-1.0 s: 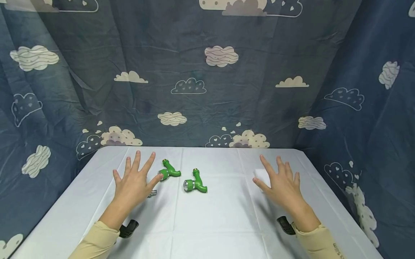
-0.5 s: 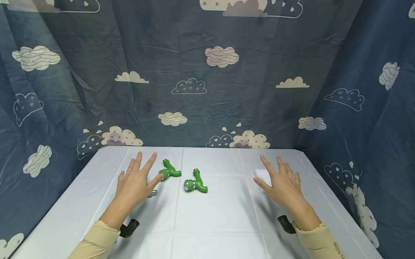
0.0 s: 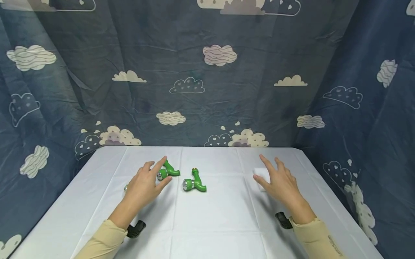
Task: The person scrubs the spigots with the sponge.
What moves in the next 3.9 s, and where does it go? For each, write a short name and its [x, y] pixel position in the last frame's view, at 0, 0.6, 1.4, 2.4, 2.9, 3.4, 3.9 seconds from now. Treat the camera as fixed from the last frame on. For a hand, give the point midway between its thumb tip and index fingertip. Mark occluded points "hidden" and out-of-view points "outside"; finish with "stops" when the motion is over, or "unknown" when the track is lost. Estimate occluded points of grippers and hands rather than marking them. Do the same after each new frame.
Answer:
white sponge: [260, 174] [260, 174] [260, 174] [260, 173] [257, 170] [249, 168] [233, 167]
left hand: [175, 167] [183, 171] [189, 178] [197, 182] [197, 183] [196, 182] [195, 180]
right hand: [263, 165] [263, 170] [263, 174] [262, 171] [257, 169] [249, 167] [235, 167]

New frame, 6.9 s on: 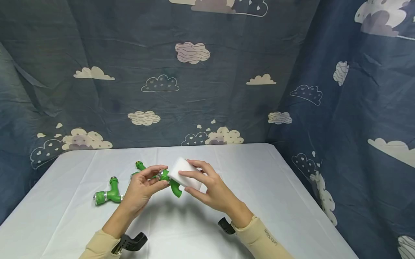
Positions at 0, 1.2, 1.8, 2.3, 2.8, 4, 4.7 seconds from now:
green spigot: [171, 180] [176, 183] [171, 173] [165, 169] [177, 176] [158, 158] [160, 160]
white sponge: [185, 173] [198, 164] [200, 163] [191, 163] [189, 164] [195, 166] [185, 170]
left hand: [176, 175] [176, 178] [167, 173] [163, 167] [180, 170] [157, 158] [161, 159]
right hand: [191, 180] [201, 167] [203, 165] [196, 169] [193, 171] [198, 170] [189, 176]

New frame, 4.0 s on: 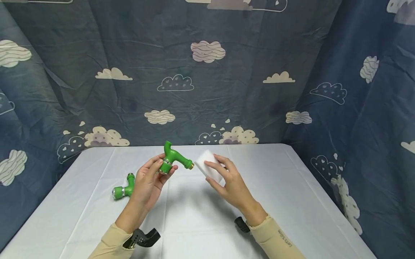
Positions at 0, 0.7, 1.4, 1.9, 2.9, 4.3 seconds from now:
green spigot: [172, 157] [175, 159] [182, 165] [180, 167] [176, 166] [180, 176]
white sponge: [209, 165] [199, 169] [211, 163] [201, 168] [208, 168] [200, 169]
left hand: [172, 157] [175, 158] [182, 164] [180, 167] [176, 165] [186, 169]
right hand: [212, 170] [203, 176] [214, 167] [205, 174] [211, 171] [205, 175]

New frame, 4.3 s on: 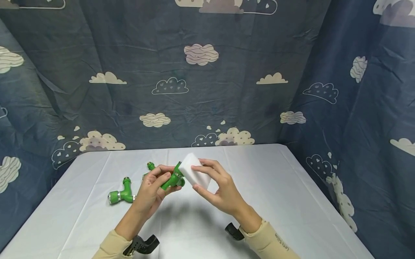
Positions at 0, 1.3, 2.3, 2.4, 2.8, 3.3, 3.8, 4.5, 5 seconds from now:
white sponge: [195, 170] [194, 170] [204, 173] [205, 170] [204, 163] [198, 168] [205, 162] [196, 171] [204, 165]
left hand: [181, 171] [181, 171] [184, 177] [183, 176] [182, 174] [184, 175] [183, 175] [187, 180] [186, 179]
right hand: [199, 177] [201, 176] [211, 165] [214, 163] [212, 166] [203, 174] [209, 168] [202, 177] [209, 170]

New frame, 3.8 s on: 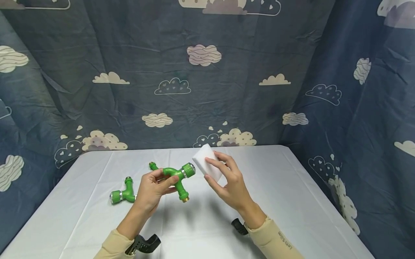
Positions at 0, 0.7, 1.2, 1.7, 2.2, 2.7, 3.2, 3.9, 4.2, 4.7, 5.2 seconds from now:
green spigot: [178, 178] [179, 179] [181, 177] [179, 180] [178, 180] [172, 181] [175, 190] [174, 196] stops
white sponge: [207, 163] [198, 172] [207, 166] [197, 172] [205, 168] [215, 162] [222, 159] [223, 159] [223, 159] [221, 159] [213, 162]
left hand: [186, 175] [189, 180] [188, 179] [186, 177] [185, 177] [180, 178] [181, 188] [176, 190] [176, 190] [172, 188] [154, 179]
right hand: [211, 168] [204, 177] [211, 170] [202, 179] [210, 172] [220, 166] [225, 162] [226, 161] [226, 162] [225, 162] [218, 166]

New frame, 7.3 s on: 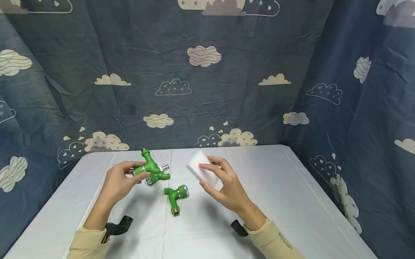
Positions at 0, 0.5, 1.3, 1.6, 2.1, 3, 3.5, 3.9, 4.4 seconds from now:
green spigot with chrome nozzle: [150, 166] [174, 168] [185, 170] [181, 167] [181, 165] [188, 169] [183, 176] [180, 176] [179, 160]
white sponge: [202, 168] [194, 176] [203, 169] [210, 164] [202, 165] [211, 161] [200, 168] [204, 165] [209, 161]
left hand: [155, 168] [176, 171] [184, 175] [180, 171] [180, 168] [183, 172] [183, 174] [181, 175] [177, 167]
right hand: [207, 174] [199, 181] [207, 174] [213, 168] [208, 172] [217, 165] [207, 173] [209, 171] [214, 166]

